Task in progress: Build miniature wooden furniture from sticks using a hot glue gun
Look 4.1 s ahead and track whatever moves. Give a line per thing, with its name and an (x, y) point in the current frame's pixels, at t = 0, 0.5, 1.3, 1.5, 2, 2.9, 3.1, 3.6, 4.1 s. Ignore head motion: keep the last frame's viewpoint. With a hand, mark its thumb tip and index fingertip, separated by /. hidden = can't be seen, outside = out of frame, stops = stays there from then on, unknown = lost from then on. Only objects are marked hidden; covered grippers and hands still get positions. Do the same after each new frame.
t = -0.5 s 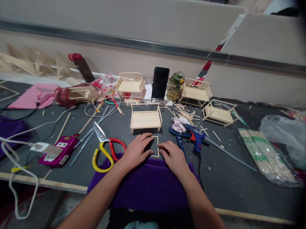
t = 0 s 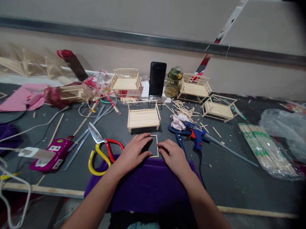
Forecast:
left hand: (151, 152)/(154, 139) (151, 154)/(154, 137) (151, 154)/(155, 138) (151, 154)/(155, 138) (151, 154)/(155, 138) (150, 153)/(154, 137) (150, 154)/(154, 138) (142, 138)/(145, 138) (140, 139)/(131, 152)
right hand: (160, 149)/(156, 147) (161, 150)/(157, 149) (160, 151)/(156, 148) (160, 151)/(156, 149) (160, 151)/(156, 149) (160, 151)/(156, 148) (159, 151)/(156, 149) (163, 146)/(160, 148) (163, 145)/(163, 151)

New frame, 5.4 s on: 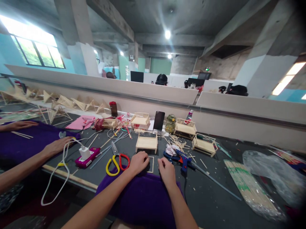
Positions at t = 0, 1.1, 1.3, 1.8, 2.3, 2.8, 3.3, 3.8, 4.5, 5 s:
U-shaped wooden stick frame: (153, 164) (153, 164) (154, 164) (153, 163) (154, 162) (154, 162) (154, 162) (153, 162) (152, 160) (145, 158)
left hand: (148, 158)/(148, 161) (154, 163)/(151, 164) (155, 163)/(151, 165) (149, 168)/(149, 170) (148, 169)/(148, 171) (149, 169)/(148, 171) (149, 170)/(148, 171) (149, 169)/(148, 172) (147, 161)/(149, 164) (146, 156)/(147, 159)
right hand: (159, 159)/(159, 166) (160, 159)/(159, 165) (160, 159)/(159, 166) (158, 167)/(154, 166) (156, 169)/(151, 167) (157, 168)/(151, 167) (155, 165)/(157, 170) (154, 166)/(156, 171) (151, 162)/(153, 168) (146, 158)/(147, 164)

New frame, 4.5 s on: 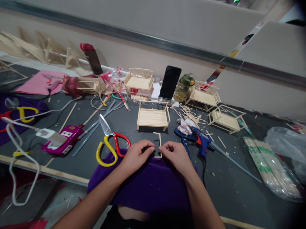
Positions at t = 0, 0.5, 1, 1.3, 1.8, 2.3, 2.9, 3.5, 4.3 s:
U-shaped wooden stick frame: (160, 144) (154, 146) (148, 142) (148, 143) (142, 141) (143, 141) stops
blue hot glue gun: (203, 142) (203, 142) (203, 142) (203, 142) (203, 142) (203, 142) (202, 140) (208, 140) (218, 134)
left hand: (155, 148)/(157, 150) (155, 144)/(155, 147) (149, 140)/(150, 142) (149, 141)/(149, 144) (143, 137)/(144, 139) (144, 139)/(144, 140) (144, 139)/(145, 141) stops
right hand: (160, 147)/(163, 154) (155, 148)/(155, 153) (167, 146)/(164, 146) (181, 145)/(176, 144) (178, 148)/(177, 157) (202, 151)/(198, 149) (203, 151)/(203, 151) (211, 148)/(207, 148) (208, 144)/(206, 136)

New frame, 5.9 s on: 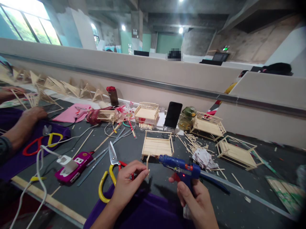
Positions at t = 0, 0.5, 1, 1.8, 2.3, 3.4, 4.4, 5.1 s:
U-shaped wooden stick frame: (147, 165) (148, 166) (149, 166) (149, 167) (150, 168) (147, 170) (140, 145) (143, 140)
blue hot glue gun: (182, 169) (181, 170) (180, 170) (182, 168) (182, 167) (185, 166) (225, 162) (219, 167)
left hand: (148, 170)/(148, 174) (149, 171)/(148, 176) (149, 172)/(149, 177) (150, 174)/(150, 177) (150, 175)/(150, 180) (147, 175)/(148, 177) (143, 143)/(140, 147) (146, 138)/(142, 142)
right hand: (179, 181)/(174, 176) (178, 182)/(174, 184) (178, 183)/(174, 185) (179, 181)/(175, 182) (180, 179)/(177, 182) (182, 180)/(177, 182) (218, 165)/(219, 172) (161, 145)/(156, 147)

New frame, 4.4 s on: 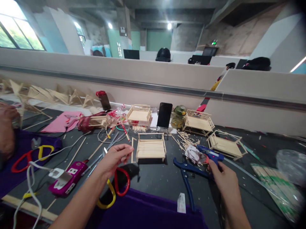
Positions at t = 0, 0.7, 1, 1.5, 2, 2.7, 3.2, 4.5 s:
U-shaped wooden stick frame: (132, 150) (136, 144) (137, 144) stops
blue hot glue gun: (213, 156) (208, 162) stops
left hand: (135, 148)/(133, 152) (138, 142)/(135, 146) (139, 142)/(136, 146) stops
right hand: (207, 160)/(209, 166) (152, 148)/(148, 151) (146, 127)/(145, 129) (144, 129)/(143, 131) (143, 129)/(142, 132) (144, 130)/(142, 133) stops

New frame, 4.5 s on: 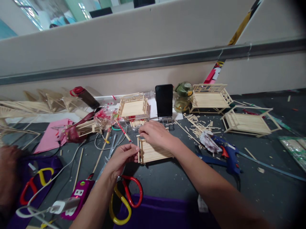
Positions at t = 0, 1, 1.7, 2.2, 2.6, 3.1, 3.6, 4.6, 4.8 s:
left hand: (141, 148)/(139, 152) (141, 149)/(139, 147) (139, 146)/(137, 141) stops
right hand: (143, 133)/(143, 137) (139, 152)/(141, 159) (140, 153)/(141, 158) (142, 145)/(142, 148) (149, 133)/(147, 135) stops

